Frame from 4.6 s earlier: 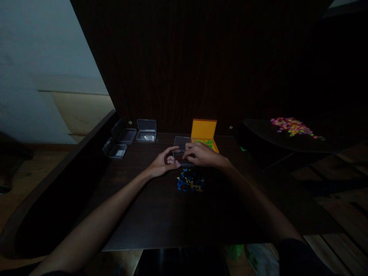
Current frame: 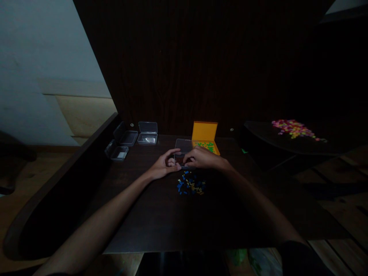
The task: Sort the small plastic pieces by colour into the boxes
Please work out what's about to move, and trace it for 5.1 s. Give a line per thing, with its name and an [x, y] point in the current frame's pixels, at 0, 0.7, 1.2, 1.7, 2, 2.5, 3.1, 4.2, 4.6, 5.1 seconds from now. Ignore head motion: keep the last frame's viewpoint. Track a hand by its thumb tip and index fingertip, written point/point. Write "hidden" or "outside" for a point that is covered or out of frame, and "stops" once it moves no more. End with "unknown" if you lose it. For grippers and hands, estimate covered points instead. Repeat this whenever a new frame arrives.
small dark red plastic piece: hidden hidden hidden hidden [177, 186] [183, 162] [183, 165] [180, 161] hidden hidden
right hand: [187, 165]/[183, 164] [188, 164]/[183, 165] [186, 164]/[185, 165] [189, 166]/[187, 167] [181, 186]/[180, 190] [186, 163]/[183, 164] [184, 166]/[183, 165] [183, 164]/[180, 161] [184, 157]/[182, 156] [189, 183]/[184, 182]

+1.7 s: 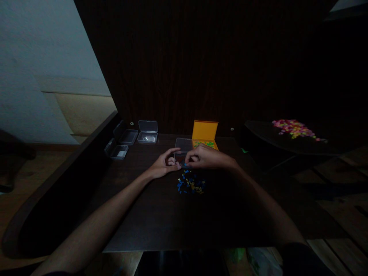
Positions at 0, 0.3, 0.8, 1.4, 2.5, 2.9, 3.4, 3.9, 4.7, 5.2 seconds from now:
small dark red plastic piece: hidden [177, 185] [183, 161] [182, 164] [180, 160] hidden hidden hidden hidden hidden
right hand: [189, 166]/[187, 166] [181, 186]/[180, 189] [186, 162]/[183, 163] [184, 165]/[183, 164] [183, 163]/[180, 160] [184, 156]/[182, 155] [188, 182]/[184, 181] [187, 186]/[184, 186] [184, 161]/[183, 162] [185, 163]/[184, 165]

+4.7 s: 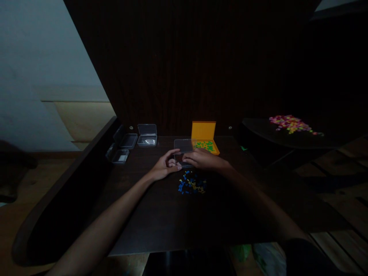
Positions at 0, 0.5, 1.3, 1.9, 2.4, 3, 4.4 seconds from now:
small dark red plastic piece: hidden hidden hidden hidden hidden [185, 182] [190, 161]
right hand: [185, 161]/[184, 163] [185, 163]/[185, 166] [190, 161]/[182, 162] [190, 185]/[188, 185] [188, 186]/[186, 184] [190, 184]/[186, 184] [192, 161]/[191, 162]

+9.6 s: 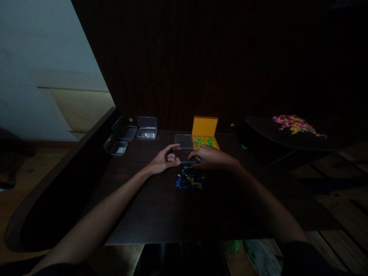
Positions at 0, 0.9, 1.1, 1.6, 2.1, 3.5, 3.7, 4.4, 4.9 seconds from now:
right hand: [193, 166]/[189, 161] [192, 168]/[188, 164] [192, 168]/[188, 164] [191, 167]/[187, 166] [190, 167]/[184, 164] [190, 184]/[185, 185] [189, 183]/[185, 186] [191, 166]/[188, 165] [181, 155]/[180, 156]

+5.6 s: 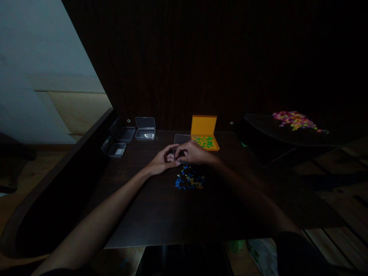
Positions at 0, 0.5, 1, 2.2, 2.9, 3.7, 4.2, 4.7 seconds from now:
right hand: [179, 160]/[175, 158] [185, 157]/[178, 161] [188, 182]/[185, 183] [189, 156]/[184, 155] [187, 159]/[184, 160] [188, 152]/[184, 153] [198, 195]/[197, 192] [199, 197]/[197, 195]

